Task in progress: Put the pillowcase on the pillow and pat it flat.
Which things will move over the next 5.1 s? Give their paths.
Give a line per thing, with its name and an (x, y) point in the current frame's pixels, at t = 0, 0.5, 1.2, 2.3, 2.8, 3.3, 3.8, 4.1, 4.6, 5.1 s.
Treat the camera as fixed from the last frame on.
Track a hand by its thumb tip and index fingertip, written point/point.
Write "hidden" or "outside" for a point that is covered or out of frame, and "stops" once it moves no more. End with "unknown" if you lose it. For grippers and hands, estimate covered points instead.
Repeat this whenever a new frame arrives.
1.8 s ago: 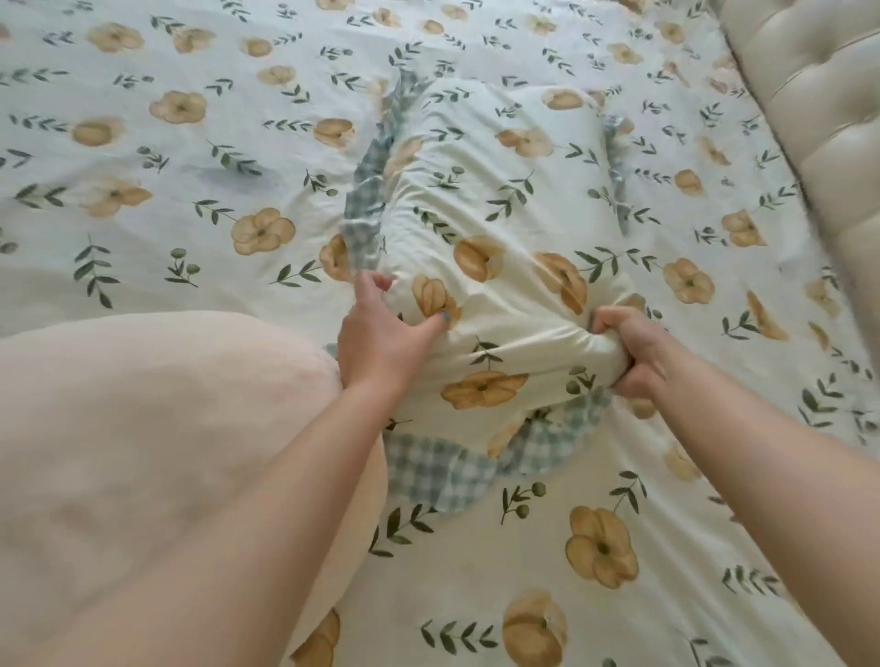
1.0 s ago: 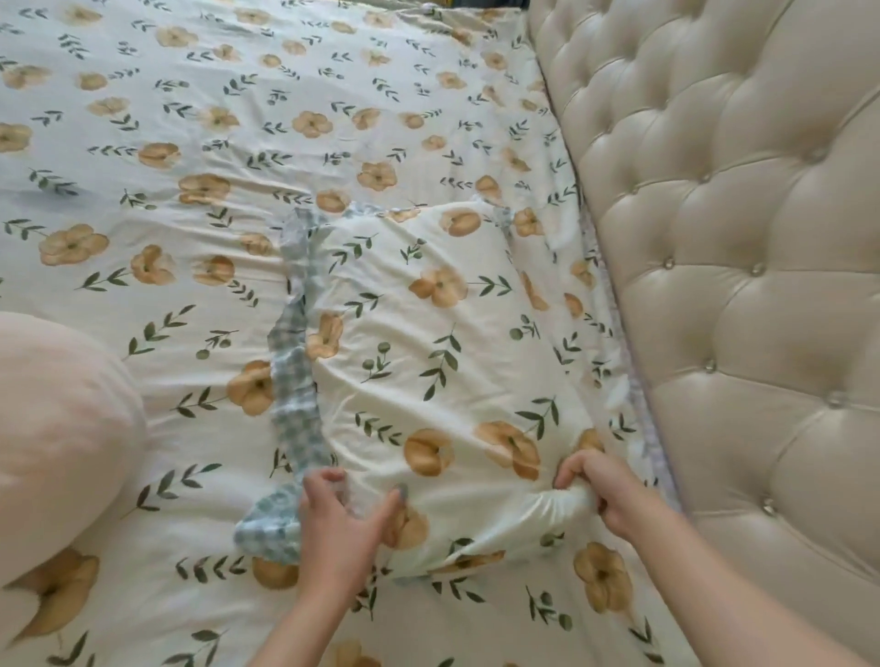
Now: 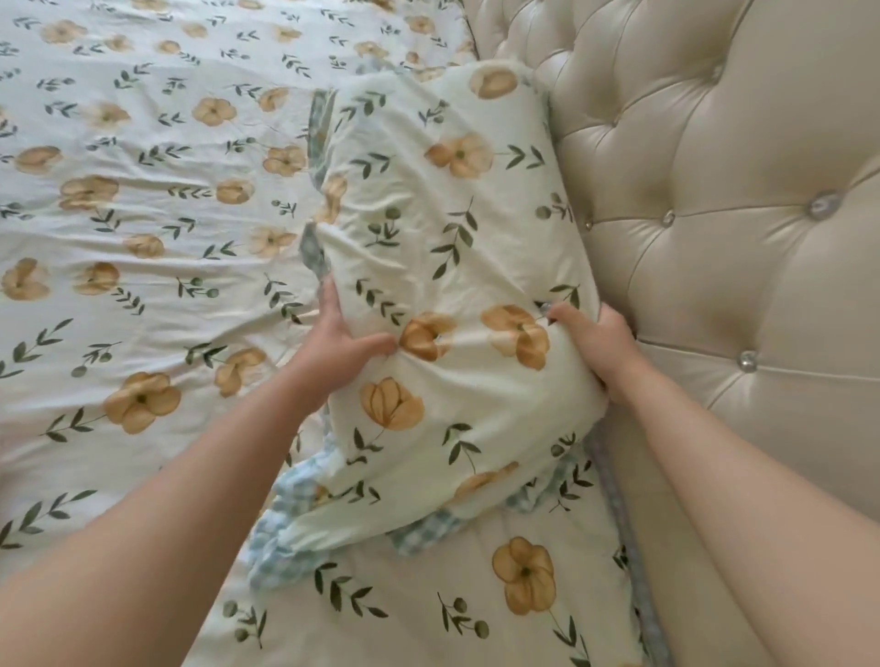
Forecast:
floral pillow with blue gingham ruffle: (447, 289) (437, 331) stops
left hand: (399, 343)/(343, 268) (410, 376)/(365, 314) (435, 358)/(433, 317) (416, 201)/(407, 146) (422, 249)/(420, 215) (421, 254)/(420, 224) (435, 212)/(436, 183) (411, 199)/(400, 169) (430, 204)/(432, 194) (411, 241)/(405, 210)
right hand: (546, 307)/(555, 300) (546, 342)/(574, 319) (492, 298)/(483, 272) (470, 274)/(475, 234) (448, 202)/(455, 167) (450, 172)/(457, 137) (459, 246)/(464, 209) (460, 244)/(463, 210) (460, 242)/(467, 209) (493, 199)/(515, 150)

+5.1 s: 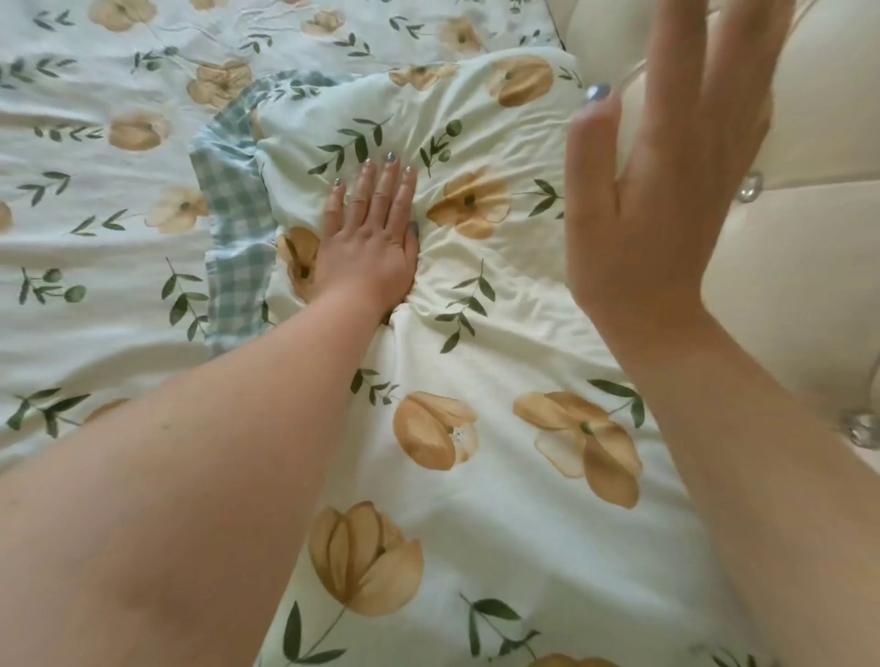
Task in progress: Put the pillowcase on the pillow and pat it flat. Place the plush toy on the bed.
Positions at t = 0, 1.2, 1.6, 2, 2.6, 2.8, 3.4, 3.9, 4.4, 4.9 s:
round pink pig plush: hidden hidden hidden outside outside outside outside outside (49, 632) (88, 540)
left hand: (411, 217)/(402, 163) (471, 536)/(449, 430) (389, 609)/(432, 486) outside/(276, 611) unknown
right hand: (581, 129)/(644, 7) (681, 466)/(714, 334) (538, 642)/(570, 496) outside/(488, 579) unknown

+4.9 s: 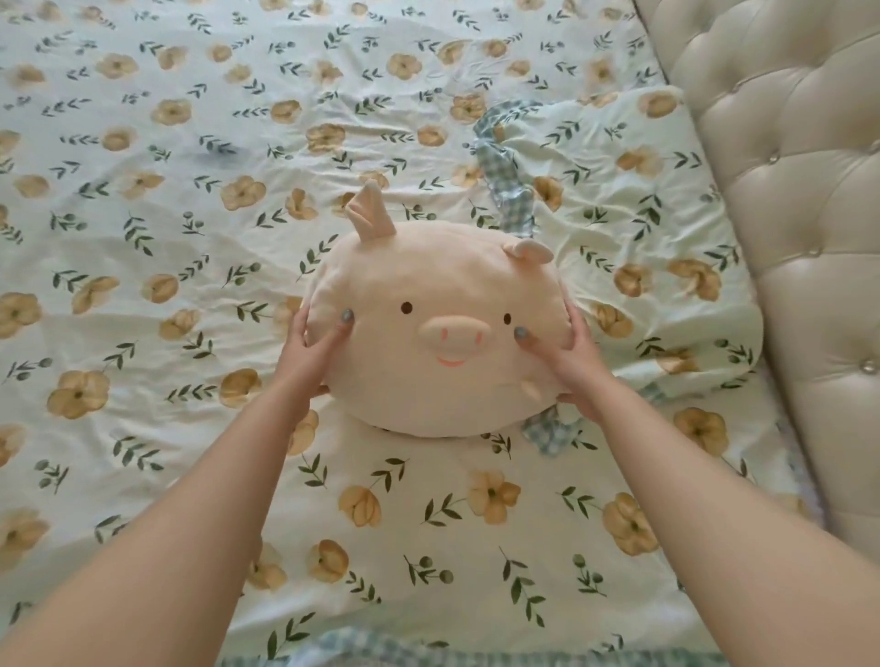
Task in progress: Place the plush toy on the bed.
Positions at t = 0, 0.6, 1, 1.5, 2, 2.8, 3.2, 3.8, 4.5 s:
round pink pig plush: (440, 330) (542, 344) (726, 420) (703, 434) (757, 450) stops
small white dog plush with tag: hidden hidden hidden hidden hidden (219, 513) (235, 474) (376, 480) (597, 532)
left hand: (349, 309)/(315, 299) (496, 275)/(502, 259) (743, 338)/(743, 312) (729, 400)/(710, 356) (547, 508)/(560, 502) (165, 562)/(198, 492) (206, 497)/(218, 464) (360, 478)/(367, 454) (587, 515)/(609, 499)
right hand: (515, 324)/(557, 295) (685, 408)/(699, 386) outside outside (677, 626)/(672, 604) (225, 554)/(229, 514) (226, 493)/(234, 473) (433, 477)/(461, 467) (583, 559)/(601, 556)

